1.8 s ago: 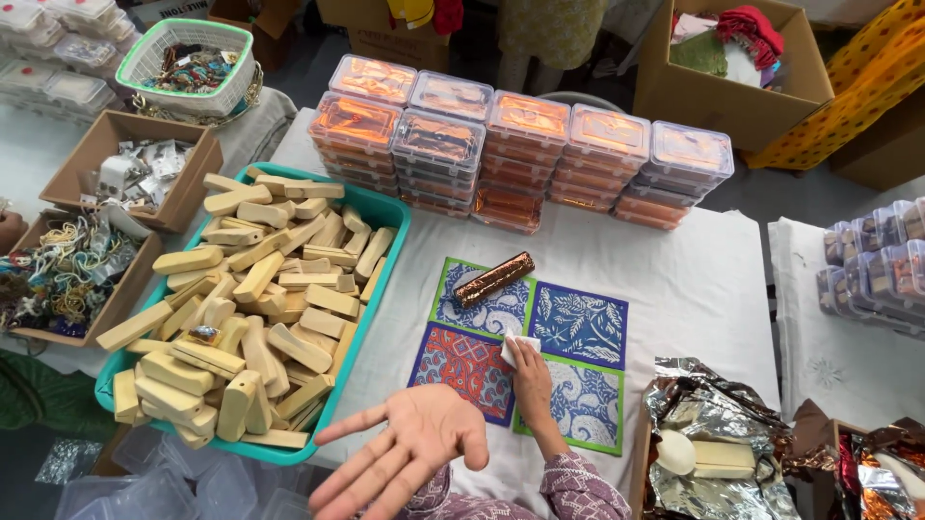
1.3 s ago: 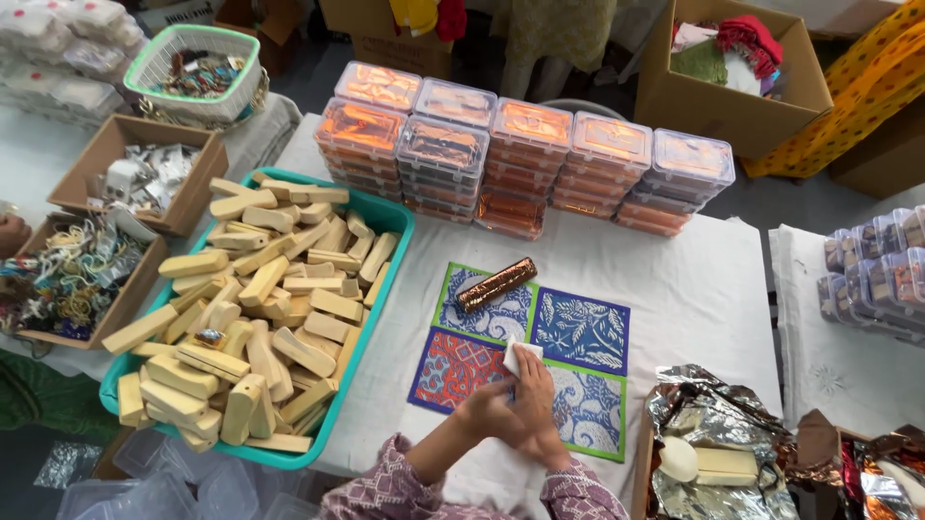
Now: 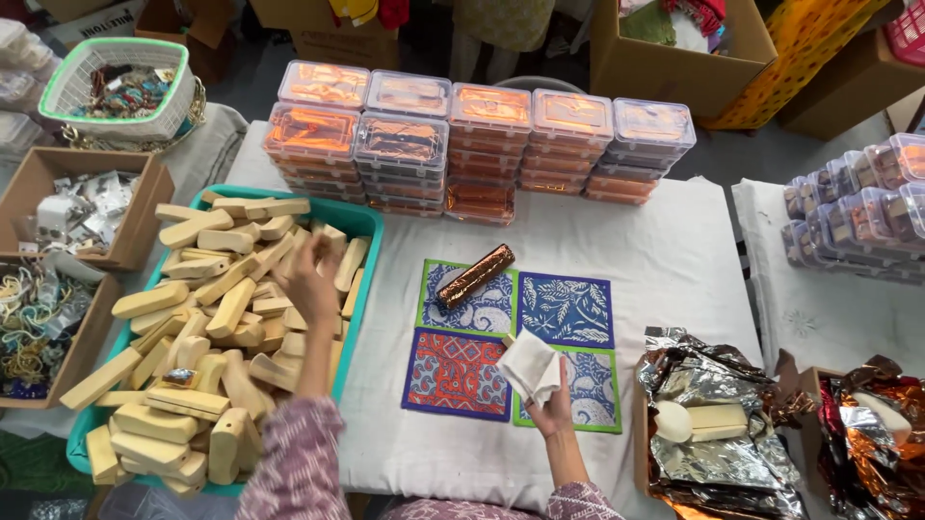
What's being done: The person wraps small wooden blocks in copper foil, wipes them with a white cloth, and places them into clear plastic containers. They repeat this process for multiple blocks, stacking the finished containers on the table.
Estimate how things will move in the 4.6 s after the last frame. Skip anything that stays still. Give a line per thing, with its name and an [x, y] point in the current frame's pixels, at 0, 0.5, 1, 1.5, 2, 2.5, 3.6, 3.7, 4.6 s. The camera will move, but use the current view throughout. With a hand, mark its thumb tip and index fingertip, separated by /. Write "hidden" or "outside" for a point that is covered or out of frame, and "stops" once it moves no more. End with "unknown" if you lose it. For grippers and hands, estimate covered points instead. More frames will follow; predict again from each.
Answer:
white cloth: [529, 365] [525, 352] [539, 354] [525, 357] [520, 359] [547, 366] [548, 340] [550, 336] [569, 325]
small wooden block: [321, 248] [522, 373] [545, 371] [533, 383] [530, 370] [532, 365] [534, 335] [534, 328] [510, 292]
left hand: [339, 248]/[324, 237] [523, 394]/[519, 373] [317, 391]/outside [541, 422]/[533, 353] [536, 399]/[503, 335] [520, 362]/[520, 340] [518, 357]/[482, 326] [529, 366]/[505, 336] [562, 404]/[565, 409]
right hand: [565, 358]/[538, 347] [544, 350]/[537, 347] [565, 346]/[556, 334] [544, 348]/[536, 333] [541, 352]/[537, 338] [543, 352]/[533, 352] [551, 331]/[547, 319] [560, 325]/[555, 313] [601, 321]/[588, 306]

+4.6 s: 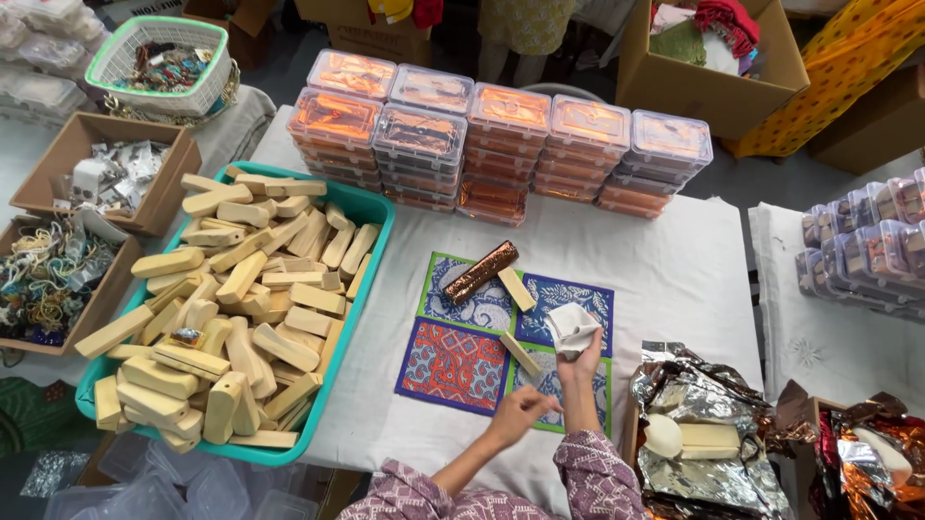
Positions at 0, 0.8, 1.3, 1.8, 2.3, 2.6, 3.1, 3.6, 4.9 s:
white cloth: [571, 328] [564, 295] [517, 287] [530, 349] [551, 343] [548, 344] [533, 353] [528, 361] [512, 354]
small wooden block: [516, 289] [516, 289] [508, 278] [503, 339] [538, 380] [535, 368] [511, 404] [508, 365] [515, 337]
left hand: [554, 403]/[557, 409] [506, 352]/[499, 334] [499, 355]/[494, 341] [494, 345]/[492, 325] [538, 395]/[536, 376] [538, 401]/[541, 375] [521, 392]/[523, 377] [493, 349]/[488, 338] [507, 369]/[472, 330]
right hand: [603, 327]/[592, 311] [602, 294]/[582, 283] [515, 310]/[515, 284] [526, 339]/[518, 337] [563, 336]/[556, 334] [560, 339]/[553, 337] [556, 342]/[543, 338] [546, 349]/[532, 350] [518, 352]/[516, 338]

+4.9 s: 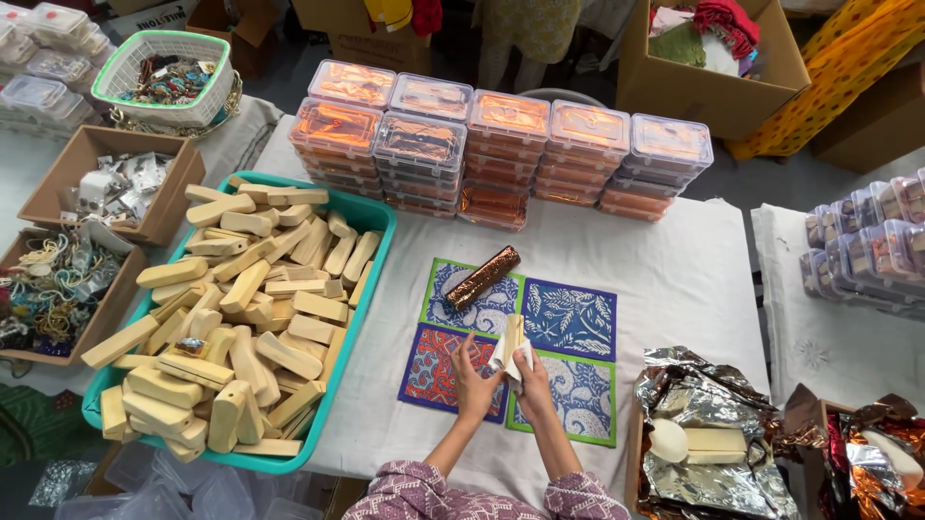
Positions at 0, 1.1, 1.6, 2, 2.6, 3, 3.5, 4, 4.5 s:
white cloth: [512, 354] [509, 360] [541, 354] [523, 346] [543, 353] [536, 356] [538, 367] [545, 358] [533, 351]
small wooden block: [513, 337] [472, 344] [486, 346] stops
small wooden block: [507, 346] [507, 346] [507, 346] [505, 332] [530, 342] [526, 346] [513, 369] [515, 346] [530, 359]
left hand: [506, 369]/[471, 330] [485, 346]/[467, 337] [491, 351]/[478, 338] [505, 361]/[489, 333] [531, 388]/[525, 354] [521, 377]/[520, 357] [505, 360]/[500, 344] [511, 368]/[499, 355] [535, 388]/[523, 368]
right hand: [518, 352]/[516, 338] [517, 375]/[516, 346] [549, 360]/[555, 341] [525, 362]/[520, 334] [540, 349]/[537, 346] [540, 350]/[539, 338] [525, 362]/[521, 360] [580, 347]/[553, 335] [548, 346]/[554, 328]

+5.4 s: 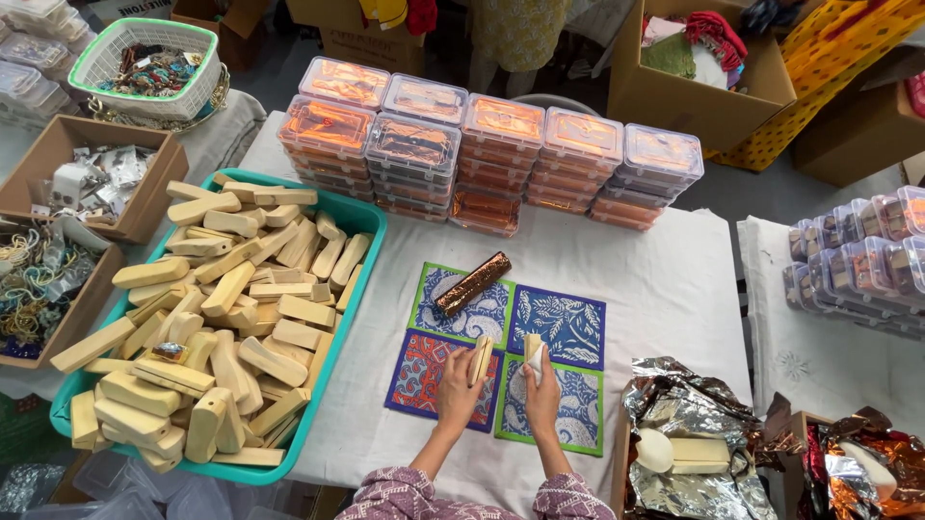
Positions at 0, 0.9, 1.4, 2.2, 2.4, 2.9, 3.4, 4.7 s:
white cloth: [538, 361] [530, 376] [527, 363] [385, 335] [375, 336] stops
small wooden block: [480, 360] [493, 360] [493, 360] [493, 360] [493, 360] [492, 355] [486, 359] [514, 361]
small wooden block: [532, 351] [515, 364] [515, 371] [515, 365] [516, 362] [515, 359] [514, 362] [515, 369]
left hand: [489, 381]/[475, 350] [486, 379]/[477, 360] [485, 373]/[483, 363] [385, 335]/[367, 332] [388, 346]/[355, 337] [504, 375]/[491, 348] [487, 372]/[481, 354] [500, 371]/[501, 342]
right hand: [526, 365]/[547, 343] [518, 373]/[529, 371] [539, 350]/[539, 351] [519, 361]/[528, 350] [515, 373]/[530, 351] [510, 376]/[523, 350] [513, 383]/[520, 356] [518, 378]/[524, 338]

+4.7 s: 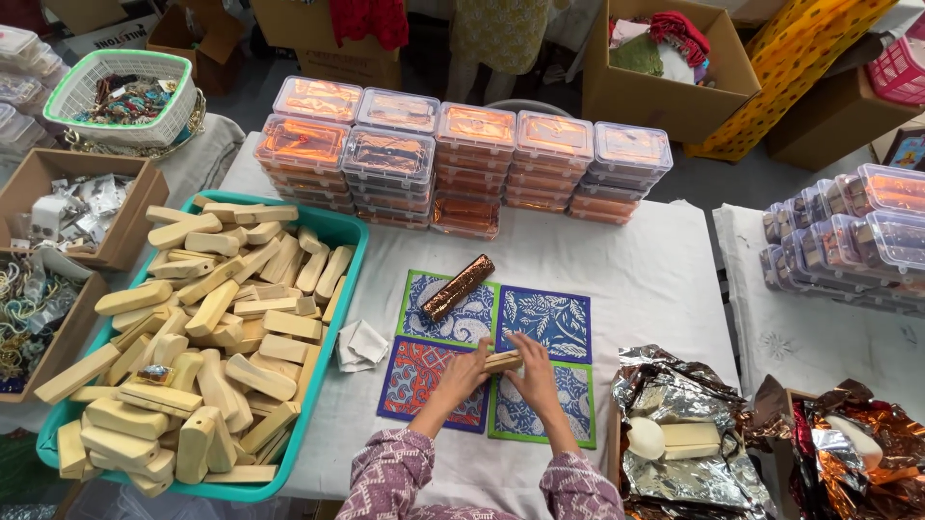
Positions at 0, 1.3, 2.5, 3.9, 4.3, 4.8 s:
left hand: [489, 368]/[487, 340] [484, 369]/[490, 347] [470, 374]/[464, 360] [439, 364]/[434, 354] stops
right hand: [505, 374]/[509, 333] [502, 376]/[498, 353] [671, 374]/[681, 367] [661, 384]/[663, 370] [659, 375]/[668, 369] [651, 381]/[683, 382]

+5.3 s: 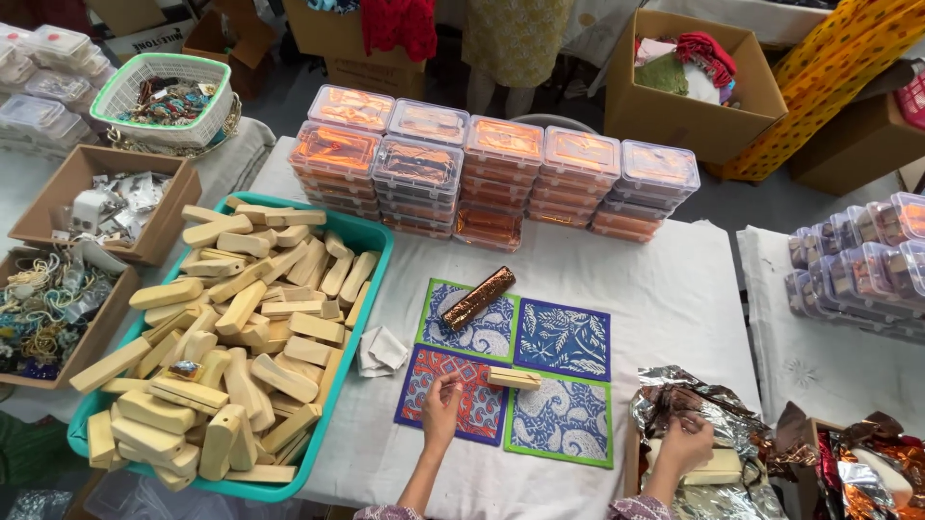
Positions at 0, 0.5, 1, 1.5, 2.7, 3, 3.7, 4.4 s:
copper and silver foil sheet: hidden hidden hidden hidden [695, 473] [699, 470] [704, 459] [583, 364]
left hand: [459, 384]/[456, 374] [469, 382]/[467, 373] [459, 381]/[449, 367] [500, 315]/[509, 308] [674, 435]/[680, 423] [671, 419]/[671, 414] [703, 412]/[693, 411] [543, 313]/[540, 313]
right hand: [674, 418]/[687, 417] [698, 425]/[707, 424] [697, 421]/[708, 421] [698, 421]/[707, 422] [697, 448]/[711, 444] [644, 445]/[678, 424] [636, 449]/[686, 439] [587, 404]/[641, 382]

